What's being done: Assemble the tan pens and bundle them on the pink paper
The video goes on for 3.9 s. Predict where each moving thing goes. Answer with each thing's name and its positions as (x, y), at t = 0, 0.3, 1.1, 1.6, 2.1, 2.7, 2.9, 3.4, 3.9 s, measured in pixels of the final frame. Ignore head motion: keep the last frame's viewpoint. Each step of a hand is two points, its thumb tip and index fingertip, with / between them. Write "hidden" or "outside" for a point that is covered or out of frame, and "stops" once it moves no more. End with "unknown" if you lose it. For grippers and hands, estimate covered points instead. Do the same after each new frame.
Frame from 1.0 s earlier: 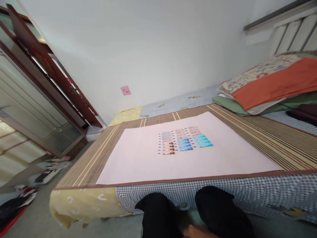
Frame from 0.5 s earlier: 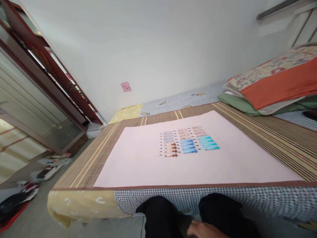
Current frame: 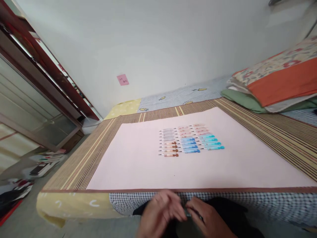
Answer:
left hand: (188, 212)/(197, 223) (134, 149)/(133, 147) (143, 149)/(143, 148) (155, 152)/(156, 149) (155, 156)/(158, 151) (158, 156)/(159, 151) (158, 155)/(159, 151) (158, 155)/(159, 151) (157, 152)/(159, 150)
right hand: (189, 209)/(189, 215) (190, 204)/(189, 211) (181, 140)/(179, 140) (185, 149)/(178, 146) (179, 153)/(174, 153) (176, 157)/(174, 158) (176, 159)/(175, 161) (178, 152)/(176, 155) (179, 154)/(177, 157)

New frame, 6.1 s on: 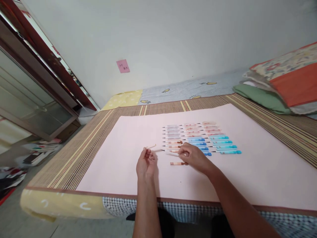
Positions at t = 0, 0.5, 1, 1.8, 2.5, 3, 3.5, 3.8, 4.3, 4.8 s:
tan pen barrel with brown end: (178, 163) (178, 163) (178, 163) (178, 163) (181, 147) (182, 147) (181, 148) (178, 150) (175, 151) (174, 152)
white pen refill: (173, 155) (171, 148) (171, 150) (159, 146) (166, 146) (167, 148) (166, 149) (165, 150) hidden hidden
thin tan pen tip sleeve: (152, 146) (154, 147) (157, 148) (155, 149) (156, 149) (157, 149) (158, 150) (159, 150) (161, 148) (162, 148)
left hand: (146, 148)/(146, 150) (148, 145)/(148, 149) (152, 144)/(151, 150) (155, 147)/(156, 148) (152, 147)/(154, 148) (153, 146)/(156, 149) (155, 144)/(157, 150) (157, 144)/(158, 150) (161, 146)/(160, 146) (165, 147)/(163, 146)
right hand: (182, 156)/(181, 158) (180, 154)/(180, 156) (183, 151)/(182, 154) (179, 155)/(177, 156) (179, 149)/(179, 148) (180, 148)/(179, 146) (179, 149)/(178, 148) (179, 150)/(176, 150) (179, 152)/(178, 156) (176, 152)/(179, 158)

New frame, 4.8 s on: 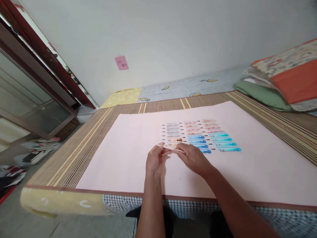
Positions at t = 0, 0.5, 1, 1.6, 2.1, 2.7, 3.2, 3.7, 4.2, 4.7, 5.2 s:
left hand: (164, 145)/(163, 144) (166, 145)/(164, 144) (168, 146)/(168, 144) (165, 144)/(163, 152) (167, 147)/(168, 143) (167, 145)/(164, 147) (160, 142)/(157, 149) (160, 143)/(158, 143) (158, 143)/(156, 144) (157, 143)/(154, 146) (155, 141)/(152, 148)
right hand: (176, 150)/(179, 155) (176, 150)/(180, 157) (175, 152)/(181, 159) (171, 154)/(175, 154) (173, 153)/(177, 160) (170, 153)/(175, 160) (170, 154)/(171, 151) (176, 145)/(173, 151) (179, 148)/(173, 147) (177, 153)/(173, 150) (176, 158)/(174, 155)

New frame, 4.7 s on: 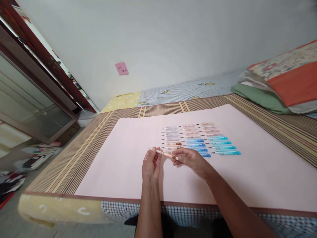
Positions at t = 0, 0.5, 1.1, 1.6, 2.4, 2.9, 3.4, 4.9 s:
tan pen barrel with brown end: (168, 155) (168, 157) (156, 165) (147, 174) (144, 175) (141, 175) (142, 175) (144, 179)
left hand: (156, 147)/(153, 151) (155, 146)/(151, 152) (155, 153)/(153, 151) (150, 162)/(148, 158) (148, 168)/(142, 168) (145, 170)/(141, 172) (144, 172)/(142, 173) (147, 173)/(144, 175)
right hand: (176, 157)/(172, 154) (176, 163)/(174, 159) (171, 172)/(169, 168) (172, 170)/(170, 170) stops

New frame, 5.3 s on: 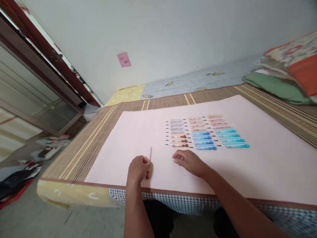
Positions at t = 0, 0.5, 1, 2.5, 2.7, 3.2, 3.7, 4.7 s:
tan pen barrel with brown end: (180, 145) (180, 145) (180, 145) (177, 153) (176, 156) stops
left hand: (151, 165)/(149, 167) (150, 166)/(148, 166) (146, 163)/(144, 165) (156, 139)/(156, 141) (156, 139)/(156, 141) (157, 140)/(158, 141) (159, 139)/(159, 141) (157, 138)/(158, 138)
right hand: (175, 161)/(175, 161) (176, 160)/(175, 161) (176, 160)/(175, 161) (184, 145)/(183, 149) (185, 143)/(183, 147) (185, 145)/(184, 148) (185, 146)/(183, 147) (181, 147)/(179, 151)

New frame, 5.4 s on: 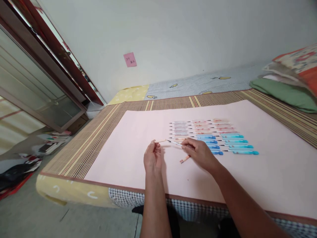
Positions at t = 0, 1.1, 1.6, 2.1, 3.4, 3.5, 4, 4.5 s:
tan pen barrel with brown end: (185, 159) (185, 159) (185, 159) (185, 159) (191, 139) (192, 139) (190, 142) (187, 142)
thin tan pen tip sleeve: (161, 141) (168, 144) (170, 144) (168, 143) (166, 142) (166, 142) (168, 144) (169, 143)
left hand: (153, 141)/(154, 141) (171, 140)/(170, 145) (167, 141)/(168, 143) (166, 142)/(167, 143) unknown
right hand: (183, 147)/(183, 149) (181, 143)/(176, 138) (188, 139)/(186, 128) (197, 136)/(192, 126) (192, 140)/(190, 138) (191, 140)/(190, 138) (187, 144)/(187, 141) (185, 144)/(185, 141)

